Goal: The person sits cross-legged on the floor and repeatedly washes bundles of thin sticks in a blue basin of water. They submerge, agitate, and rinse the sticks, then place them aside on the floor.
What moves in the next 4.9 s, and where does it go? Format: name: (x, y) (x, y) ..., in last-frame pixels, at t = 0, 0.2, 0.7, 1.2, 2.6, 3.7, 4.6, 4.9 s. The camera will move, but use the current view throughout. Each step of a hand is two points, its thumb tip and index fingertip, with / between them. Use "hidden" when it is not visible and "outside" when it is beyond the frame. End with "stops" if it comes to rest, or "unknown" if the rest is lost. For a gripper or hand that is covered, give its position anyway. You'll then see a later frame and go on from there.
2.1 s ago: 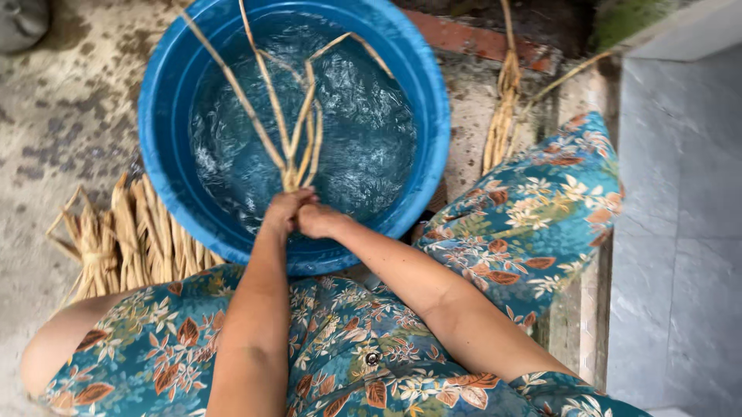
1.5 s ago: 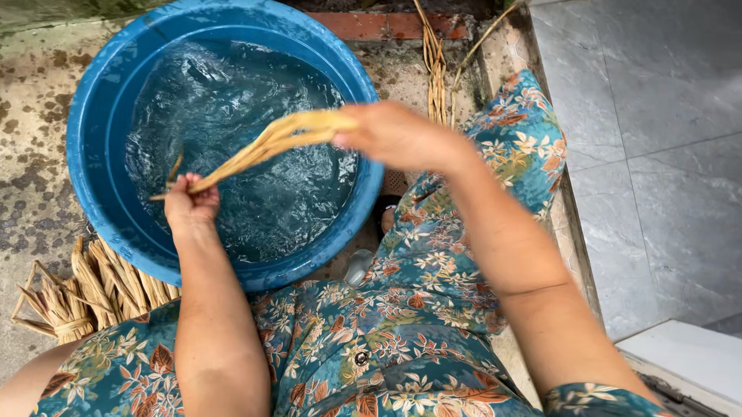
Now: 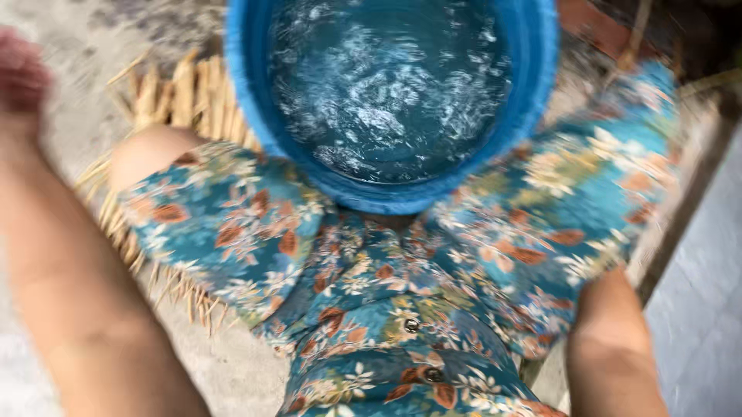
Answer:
bundle of thin tan sticks: hidden hidden hidden hidden (84, 75) (345, 61) (341, 57) (345, 52)
left hand: (30, 52)/(32, 50) (155, 126)/(142, 122) (256, 188)/(244, 183) (258, 183)/(246, 178) (121, 134)/(120, 130) (323, 111)/(313, 94) (363, 111)/(375, 130) (365, 90)/(381, 96)
right hand: (533, 232)/(537, 232) (572, 186)/(574, 184) (619, 3)/outside (535, 31)/(524, 11) (504, 38)/(491, 14) (436, 41)/(450, 9) (362, 113)/(355, 122) (370, 98)/(364, 98)

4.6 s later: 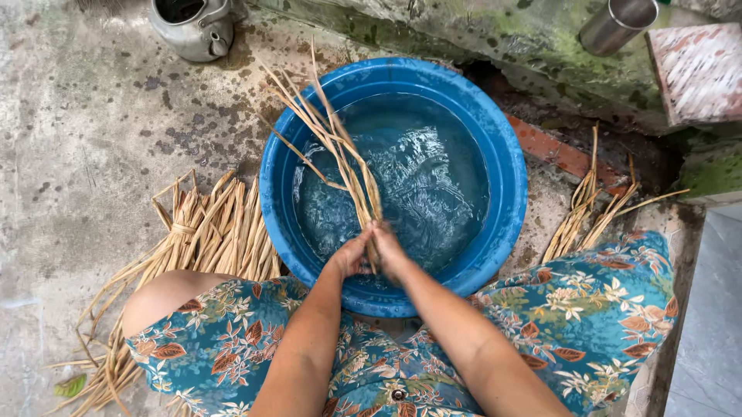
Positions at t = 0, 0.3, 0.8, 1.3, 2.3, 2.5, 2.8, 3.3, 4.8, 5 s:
bundle of thin tan sticks: (351, 174) (355, 171) (367, 176) (362, 161) (381, 187) (404, 180) (345, 178) (354, 180) (375, 197) (349, 198)
left hand: (370, 217)/(380, 232) (372, 201)/(385, 205) (367, 198)/(388, 203) (362, 200)/(382, 206) (391, 240)/(381, 227) (402, 248)/(401, 227) (342, 176)/(365, 179) (347, 189)/(368, 192) (367, 189)/(389, 184) (346, 186)/(363, 182)
right hand: (369, 219)/(362, 226) (377, 207)/(371, 206) (377, 207)/(375, 206) (378, 213)/(379, 208) (391, 202)/(390, 201) (393, 193)/(392, 189) (343, 200)/(357, 181) (347, 204)/(354, 189) (377, 188)/(385, 174) (350, 193)/(359, 175)

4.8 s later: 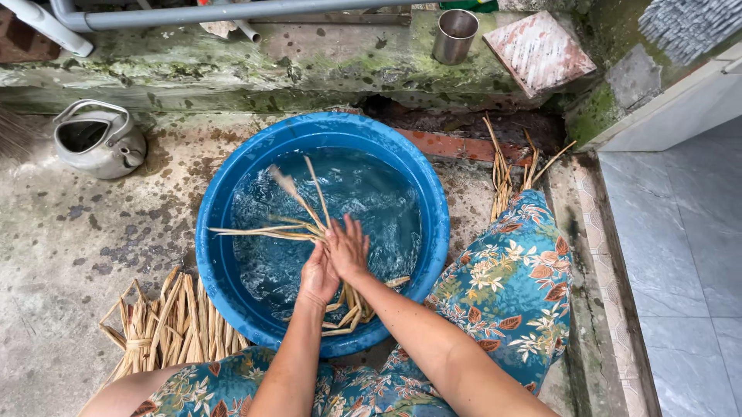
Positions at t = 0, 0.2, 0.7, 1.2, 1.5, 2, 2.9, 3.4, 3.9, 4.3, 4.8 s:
bundle of thin tan sticks: (325, 243) (301, 253) (331, 249) (378, 261) (362, 253) (361, 272) (359, 269) (321, 242) (330, 231) (352, 222) (342, 223)
left hand: (313, 239)/(332, 227) (293, 243)/(310, 233) (330, 241)/(341, 254) (381, 268)/(379, 274) (358, 256)/(352, 239) (340, 232)/(361, 227) (361, 230)/(361, 219) (288, 238)/(271, 243) (342, 248)/(345, 249) (340, 293)/(314, 279) (316, 244)/(296, 237)
right hand: (321, 234)/(326, 219) (297, 248)/(302, 228) (319, 231)/(320, 228) (396, 194)/(385, 198) (387, 183)/(378, 185) (340, 213)/(345, 197) (358, 194)/(345, 202) (383, 218)/(381, 216) (349, 251)/(343, 239) (375, 267)/(376, 254) (357, 272)/(356, 261)

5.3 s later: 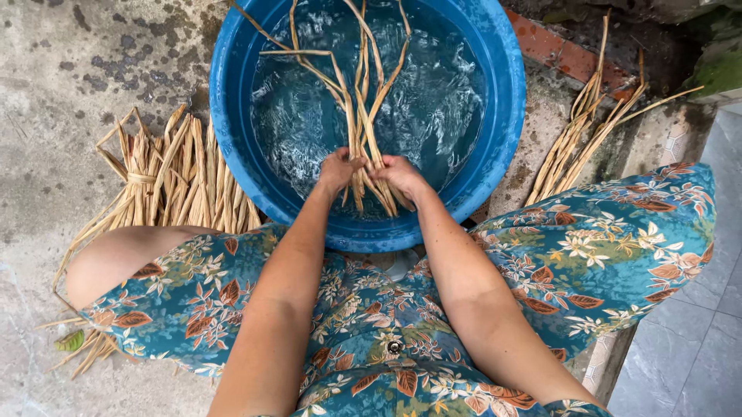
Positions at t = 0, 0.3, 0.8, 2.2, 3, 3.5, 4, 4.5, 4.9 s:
bundle of thin tan sticks: (359, 116) (370, 115) (371, 100) (354, 113) (407, 126) (369, 69) (422, 119) (403, 89) (378, 72)
left hand: (366, 155)/(359, 151) (366, 173)/(353, 173) (352, 154)/(349, 145) (369, 189)/(363, 183) (397, 178)/(386, 190) (357, 107)/(363, 118) (394, 145)/(391, 153) (404, 148)/(396, 155) (390, 125)/(389, 137)
right hand: (369, 169)/(366, 161) (379, 160)/(383, 151) (392, 149)/(402, 141) (386, 142)/(388, 138) (411, 85)/(410, 97) (377, 81)/(353, 85) (459, 68)/(434, 71) (405, 65)/(388, 78) (369, 69)/(356, 61)

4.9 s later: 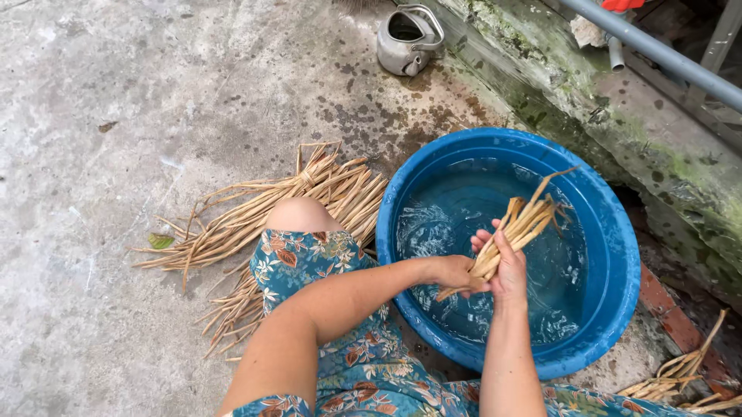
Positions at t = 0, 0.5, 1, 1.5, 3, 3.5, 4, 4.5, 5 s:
bundle of thin tan sticks: (510, 237) (495, 247) (503, 250) (490, 233) (511, 252) (522, 272) (498, 234) (510, 241) (507, 238)
left hand: (494, 278)/(484, 285) (486, 254)/(493, 269) (492, 292)/(486, 298) (482, 254)/(475, 266) (491, 266)/(485, 273) (491, 316)/(477, 314) (496, 257)/(488, 268) (495, 271)/(490, 274) (502, 271)/(494, 274)
right hand: (507, 231)/(498, 220) (516, 228)/(499, 219) (514, 247)/(500, 246) (505, 236)/(478, 228) (587, 289)/(547, 271) (533, 251)/(522, 249) (524, 240)/(499, 221) (537, 237)/(509, 228) (539, 241)/(522, 243)

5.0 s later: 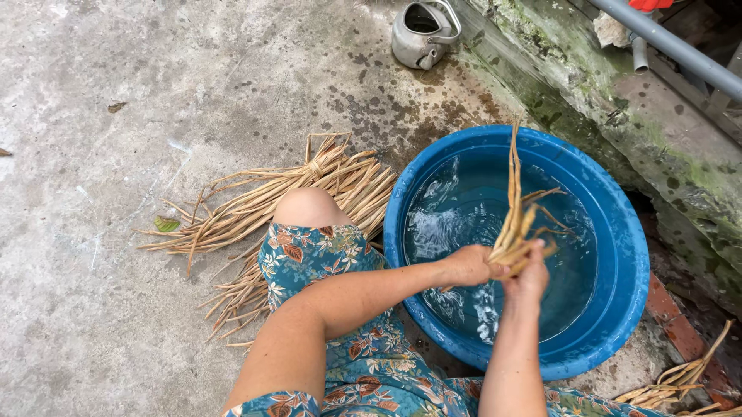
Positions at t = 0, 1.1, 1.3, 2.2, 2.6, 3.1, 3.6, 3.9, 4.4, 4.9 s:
bundle of thin tan sticks: (512, 237) (505, 218) (531, 241) (533, 272) (525, 238) (525, 247) (502, 294) (499, 259) (472, 252) (467, 229)
left hand: (507, 270)/(498, 273) (498, 250)/(490, 247) (506, 285)/(497, 275) (507, 280)/(494, 285) (503, 267)/(490, 275) (474, 276)/(461, 276) (451, 299)/(443, 298) (445, 295)/(438, 291) (428, 263)/(419, 269) (435, 282)/(425, 273)
right hand: (545, 243)/(528, 244) (511, 229)/(500, 228) (551, 248)/(541, 239) (573, 254)/(546, 245) (513, 234)/(506, 229) (523, 255)/(509, 234) (567, 284)/(557, 277) (501, 251)/(492, 238) (590, 319)/(571, 301) (451, 275)/(463, 265)

